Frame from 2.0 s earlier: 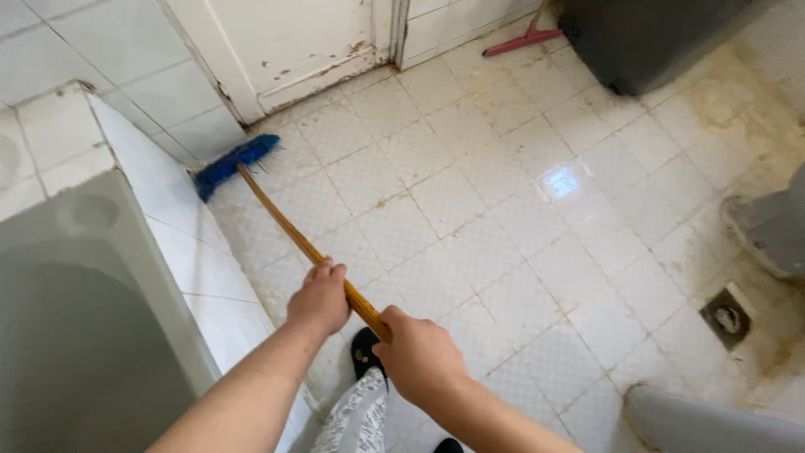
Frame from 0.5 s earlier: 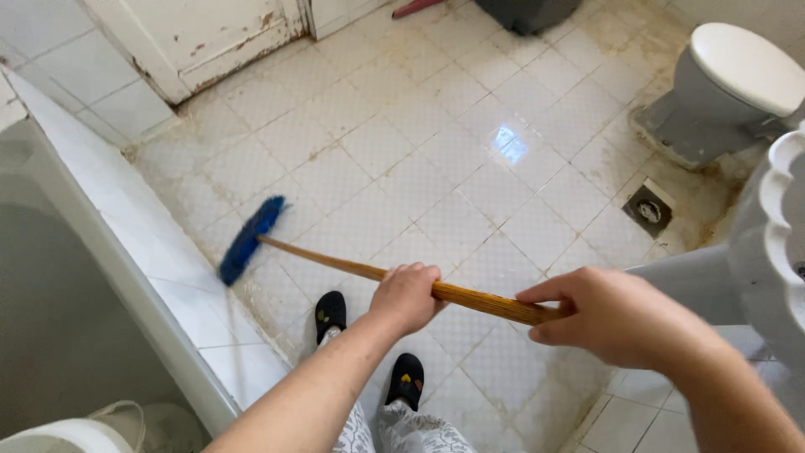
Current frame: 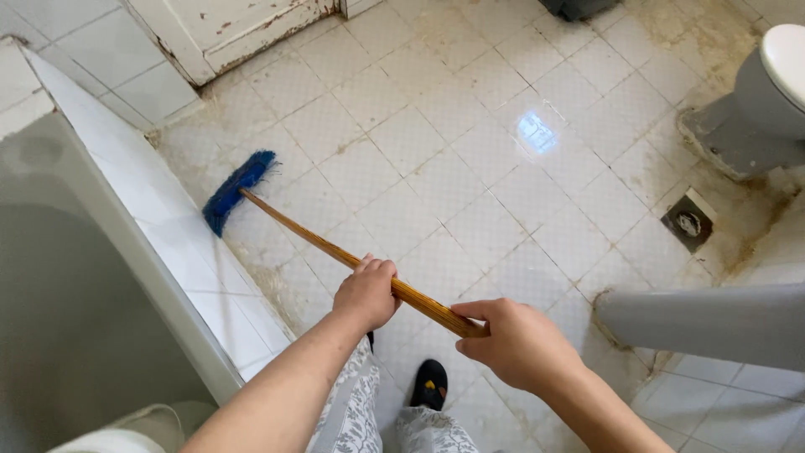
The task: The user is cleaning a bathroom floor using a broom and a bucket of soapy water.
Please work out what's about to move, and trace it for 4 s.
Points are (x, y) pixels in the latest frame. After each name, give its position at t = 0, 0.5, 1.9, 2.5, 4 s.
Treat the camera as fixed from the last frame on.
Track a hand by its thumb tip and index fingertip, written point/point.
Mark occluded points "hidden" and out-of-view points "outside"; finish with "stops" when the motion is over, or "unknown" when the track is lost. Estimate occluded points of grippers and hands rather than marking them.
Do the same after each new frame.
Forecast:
blue broom with wooden handle: (333, 250) (309, 191) (591, 304) (439, 185) (437, 134)
left hand: (396, 294)/(391, 278) (367, 243)/(357, 210) (643, 361)/(624, 335) (471, 238)/(472, 218) (486, 188)/(474, 158)
right hand: (460, 347)/(458, 313) (403, 255)/(402, 233) outside (605, 285)/(582, 256) (584, 200)/(566, 182)

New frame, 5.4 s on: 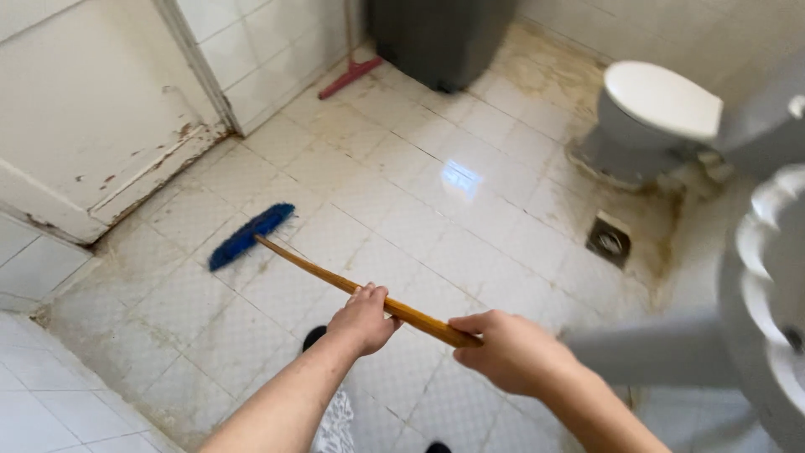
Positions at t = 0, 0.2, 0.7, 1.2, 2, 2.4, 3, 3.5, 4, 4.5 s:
blue broom with wooden handle: (335, 279) (275, 247) (226, 193) (236, 198) (389, 299) (389, 325) (462, 350) (404, 364) (335, 354) (291, 364)
left hand: (399, 318)/(382, 288) (339, 283)/(325, 257) (270, 234)/(285, 208) (294, 249)/(294, 214) (498, 303)/(467, 290) (472, 321)/(472, 307) (455, 357)/(445, 348) (465, 373)/(459, 363) (414, 343)/(401, 338) (396, 306)/(397, 308)
right hand: (459, 355)/(454, 328) (377, 306)/(376, 288) (300, 226)/(302, 217) (319, 239)/(319, 230) (530, 271)/(497, 216) (501, 317)/(483, 292) (576, 346)/(573, 328) (508, 373)/(501, 361) (564, 342)/(539, 311) (563, 347)/(556, 310)

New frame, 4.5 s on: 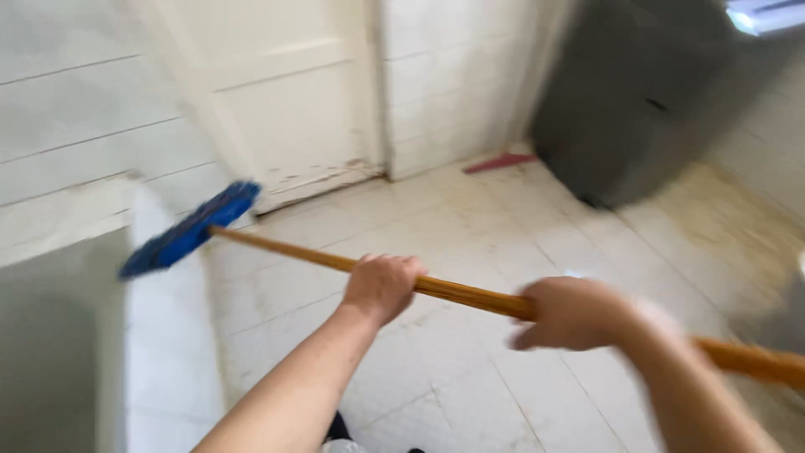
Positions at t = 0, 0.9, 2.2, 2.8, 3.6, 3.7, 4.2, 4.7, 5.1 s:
blue broom with wooden handle: (333, 262) outside outside outside outside outside outside outside outside
left hand: (414, 274)/(414, 278) (44, 410)/(31, 425) outside outside outside outside outside outside outside
right hand: (513, 346)/(526, 327) outside/(72, 413) outside outside outside outside outside outside outside

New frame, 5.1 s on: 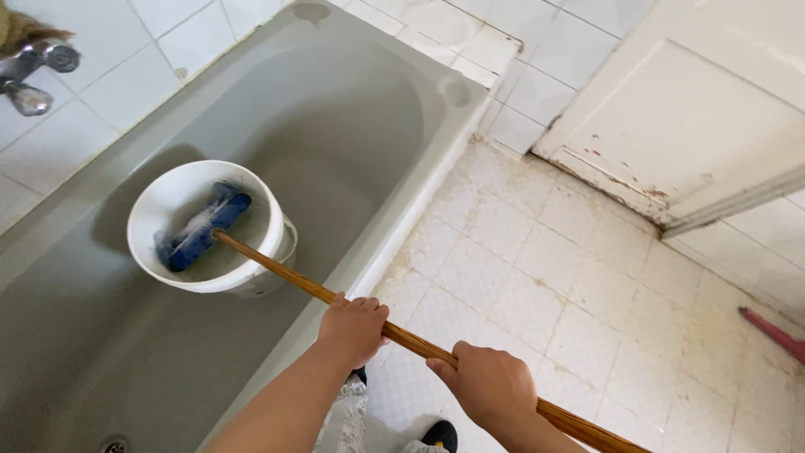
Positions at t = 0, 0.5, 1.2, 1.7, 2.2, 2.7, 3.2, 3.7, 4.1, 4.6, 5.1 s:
blue broom with wooden handle: (314, 289) (329, 310) (461, 332) (641, 379) (764, 408) outside (711, 395) (689, 402) (715, 421) (745, 452) outside
left hand: (387, 341)/(379, 320) (406, 370)/(398, 353) (510, 407)/(499, 391) outside/(633, 448) outside outside outside outside outside outside outside
right hand: (429, 362)/(465, 380) (460, 404)/(490, 425) outside outside outside outside outside outside outside outside outside

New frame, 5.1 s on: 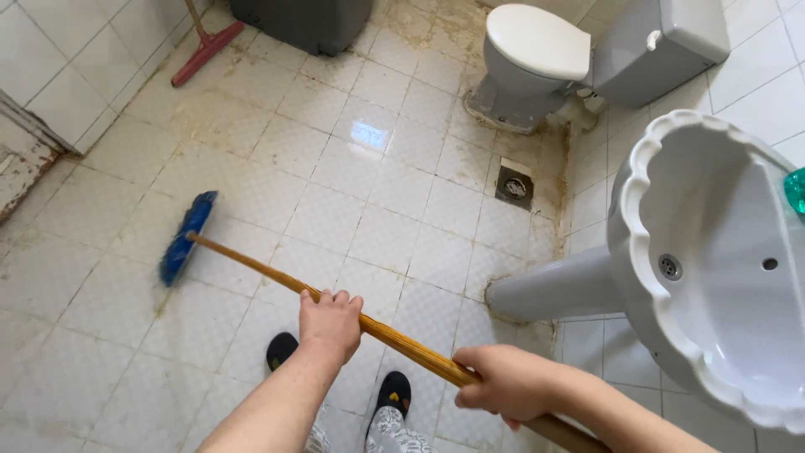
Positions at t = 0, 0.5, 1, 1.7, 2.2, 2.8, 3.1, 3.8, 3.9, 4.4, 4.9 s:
blue broom with wooden handle: (289, 282) (339, 311) (377, 302) (193, 220) (118, 201) (206, 205) (317, 241) (397, 303) (367, 295) (218, 248) (141, 236)
left hand: (350, 320)/(354, 304) (384, 341)/(386, 318) (469, 349)/(454, 322) (278, 255)/(269, 244) (202, 236)/(194, 216) (297, 238)/(278, 223) (399, 273)/(379, 250) (486, 346)/(460, 324) (452, 339)/(430, 318) (297, 295)/(285, 274) (220, 280)/(221, 258)
right hand: (457, 398)/(468, 387) (522, 408)/(528, 390) (523, 359)/(520, 334) (314, 261)/(319, 250) (214, 227)/(235, 224) (317, 226)/(344, 233) (438, 288)/(459, 293) (549, 380)/(573, 385) (505, 369)/(530, 374) (316, 313)/(347, 322) (237, 295)/(272, 305)

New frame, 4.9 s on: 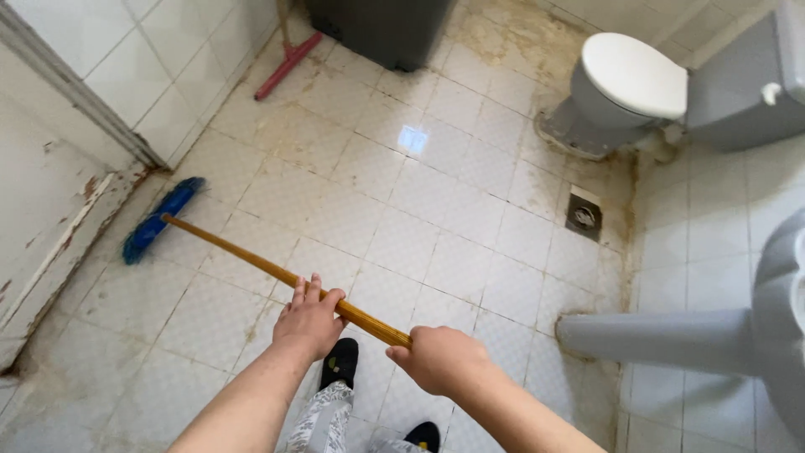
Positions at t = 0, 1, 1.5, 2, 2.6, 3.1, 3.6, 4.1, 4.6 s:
blue broom with wooden handle: (279, 273) outside outside (464, 372) (407, 291) (506, 444) outside outside (569, 403)
left hand: (345, 318)/(342, 293) outside outside (492, 440)/(495, 414) (418, 367)/(423, 320) outside outside outside outside/(570, 436)
right hand: (392, 351)/(419, 359) outside outside outside (446, 424)/(454, 442) outside outside outside outside

